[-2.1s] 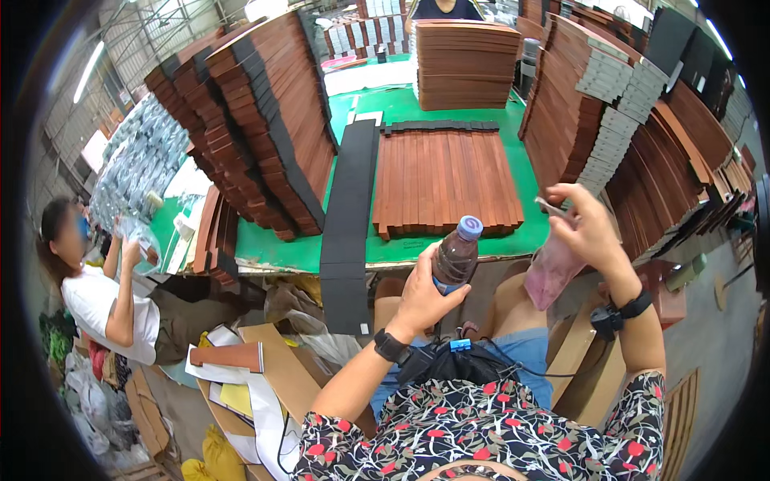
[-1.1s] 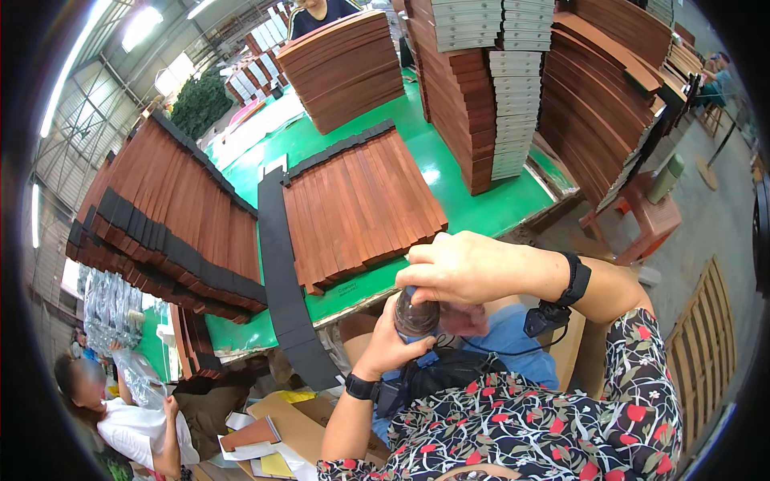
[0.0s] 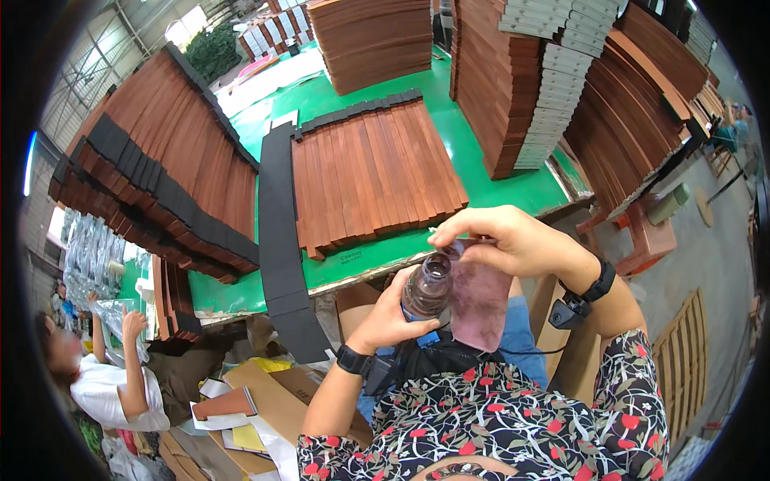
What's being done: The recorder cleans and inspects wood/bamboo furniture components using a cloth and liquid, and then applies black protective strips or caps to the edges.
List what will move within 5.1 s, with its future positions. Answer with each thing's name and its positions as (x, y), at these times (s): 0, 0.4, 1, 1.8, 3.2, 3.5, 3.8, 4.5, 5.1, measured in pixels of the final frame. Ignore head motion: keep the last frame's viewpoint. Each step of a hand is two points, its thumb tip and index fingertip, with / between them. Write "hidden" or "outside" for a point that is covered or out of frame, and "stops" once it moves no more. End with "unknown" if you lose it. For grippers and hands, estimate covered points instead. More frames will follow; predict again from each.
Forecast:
plastic bottle of dark liquid: (427, 289) (423, 288) (422, 285) (421, 282) (515, 232) (516, 228) (517, 224) (522, 221) (518, 217)
blue bottle cap: (454, 249) (490, 200) (491, 193) stops
stained pink cloth: (479, 298) (493, 258) (501, 258) (482, 286) (562, 279) (555, 277) stops
right hand: (468, 255)/(443, 242) (495, 208)/(491, 192) (503, 203)/(509, 178) (487, 245)/(495, 229) (568, 246)/(569, 219) (563, 243)/(566, 216) (563, 240)/(564, 213) (567, 234)/(564, 211) (562, 228)/(556, 210)

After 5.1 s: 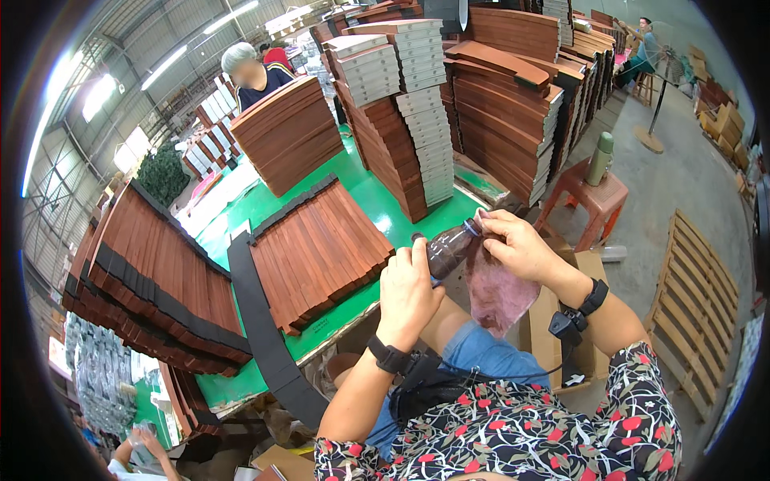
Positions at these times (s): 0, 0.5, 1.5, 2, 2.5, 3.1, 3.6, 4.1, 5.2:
plastic bottle of dark liquid: (448, 250) (448, 248) (428, 255) (427, 255) (429, 253) (427, 256) (417, 259) (383, 274) (439, 272)
blue bottle cap: (417, 236) (417, 236) (417, 236) (417, 236) (417, 236) (417, 236) (417, 236) (417, 236) (457, 223)
stained pink cloth: (498, 286) (498, 284) (476, 275) (474, 287) (476, 278) (474, 274) (471, 267) (474, 264) (501, 288)
left hand: (435, 286)/(421, 241) (437, 283)/(422, 238) (427, 289)/(404, 248) (417, 289)/(401, 246) (414, 287)/(402, 244) (417, 289)/(400, 248) (420, 289)/(396, 252) (401, 299)/(366, 267) (452, 299)/(423, 259)
right hand: (491, 242)/(479, 229) (488, 242)/(476, 223) (463, 236)/(447, 232) (463, 231)/(451, 234) (464, 230)/(453, 234) (464, 228)/(451, 232) (474, 205)/(465, 215) (437, 243)/(429, 228) (466, 231)/(449, 212)

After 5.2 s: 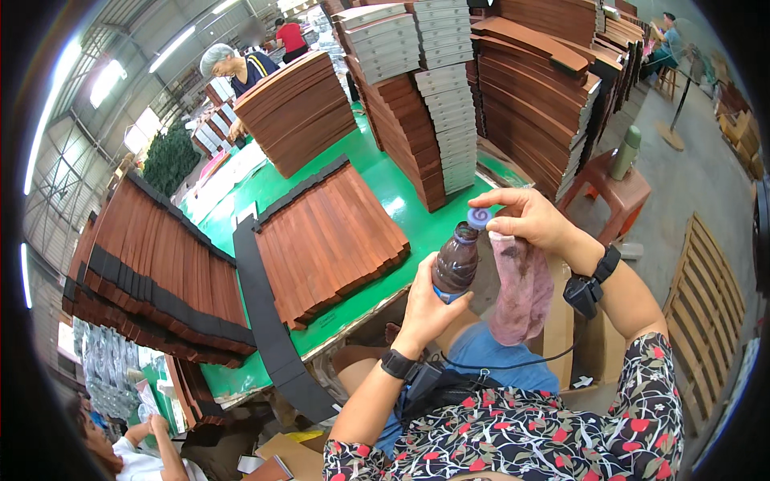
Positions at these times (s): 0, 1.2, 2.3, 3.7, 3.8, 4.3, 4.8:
plastic bottle of dark liquid: (455, 265) (482, 282) (491, 276) hidden hidden hidden hidden
blue bottle cap: (479, 218) (507, 246) (515, 246) hidden hidden hidden hidden
stained pink cloth: (521, 289) (543, 283) (551, 286) hidden hidden hidden hidden
left hand: (467, 295)/(438, 250) (487, 317)/(477, 262) (497, 303)/(480, 257) (464, 297)/(464, 284) (462, 306)/(468, 290) (466, 310)/(468, 288) (443, 298)/(441, 284)
right hand: (487, 225)/(469, 203) (512, 262)/(494, 240) (522, 264)/(512, 237) unknown

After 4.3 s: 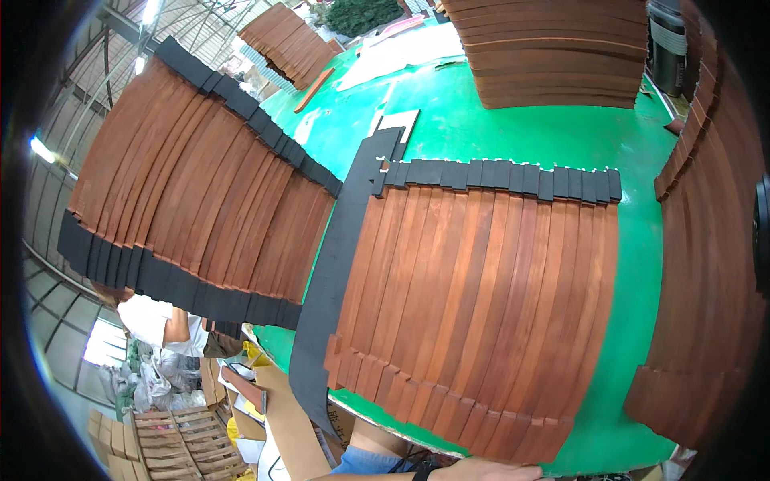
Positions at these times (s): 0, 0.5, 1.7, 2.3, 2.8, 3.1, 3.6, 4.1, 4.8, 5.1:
stained pink cloth: hidden hidden (342, 474) (341, 445) (359, 462) (353, 472) outside outside outside outside
reddish-brown wooden slat: (244, 388) (244, 388) (244, 388) (244, 388) (253, 380) (233, 408) (294, 468) outside outside outside
left hand: outside (518, 468)/(532, 463) (307, 451)/(310, 441) (260, 386)/(258, 383) (251, 374)/(259, 369) (234, 410)/(240, 397) (296, 465)/(320, 455) (303, 480)/(328, 472) outside/(347, 476) outside/(349, 477)

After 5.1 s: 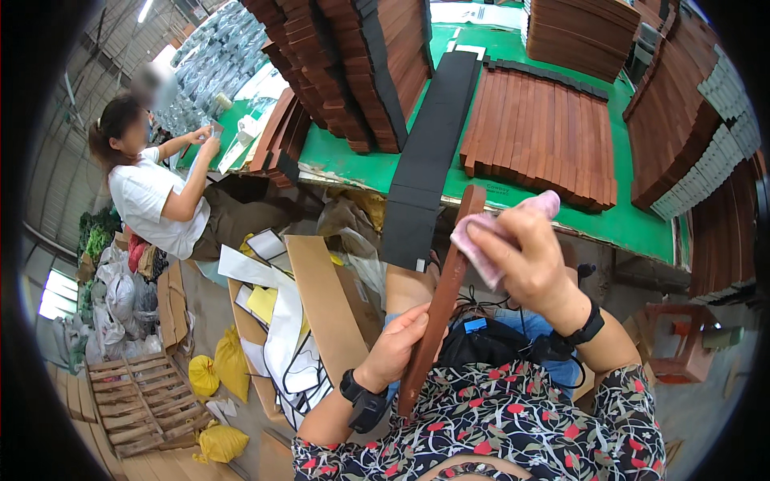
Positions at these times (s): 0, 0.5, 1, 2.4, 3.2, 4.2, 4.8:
stained pink cloth: (493, 234) (487, 269) (499, 239) (483, 289) (511, 269) (464, 354) (469, 324)
reddish-brown wooden slat: (442, 301) (448, 300) (453, 299) (456, 303) (456, 322) (429, 252) (446, 265)
left hand: (425, 312)/(448, 305) (428, 316)/(452, 307) (433, 313)/(455, 306) (440, 309)/(463, 303) (443, 324)/(467, 319) (414, 255)/(439, 240) (428, 256)/(458, 245)
right hand: (487, 264)/(477, 236) (480, 299)/(468, 274) (500, 252)/(496, 229) (490, 282)/(482, 267) (512, 272)/(510, 259) (477, 370)/(450, 363) (467, 344)/(450, 335)

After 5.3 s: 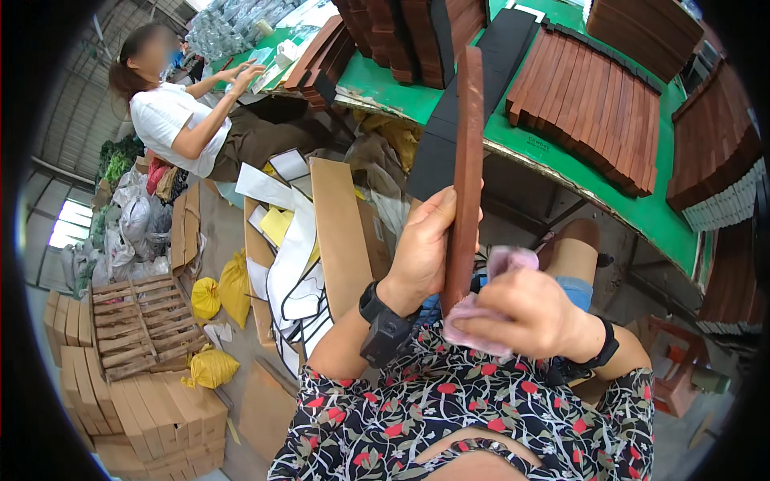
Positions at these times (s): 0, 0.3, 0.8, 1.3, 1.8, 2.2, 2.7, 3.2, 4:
stained pink cloth: (486, 307) (513, 293) (520, 295) (504, 271) (516, 272) (516, 273) (521, 291) (519, 284) (517, 279)
reddish-brown wooden slat: (467, 192) (453, 190) (455, 188) (469, 197) (475, 194) (473, 192) (369, 169) (305, 185) (301, 209)
left hand: (453, 190)/(481, 181) (438, 187)/(464, 176) (439, 188)/(463, 182) (457, 188)/(482, 183) (460, 192)/(487, 185) (458, 193)/(484, 186) (364, 179)/(384, 160) (302, 184)/(311, 173) (296, 204)/(302, 197)
right hand: (473, 327)/(462, 314) (535, 229)/(505, 214) (536, 228)/(505, 220) (497, 288)/(476, 263) (484, 309)/(471, 291) (487, 311)/(473, 291) (515, 277)/(510, 257) (519, 254)/(508, 244) (512, 249)/(502, 238)

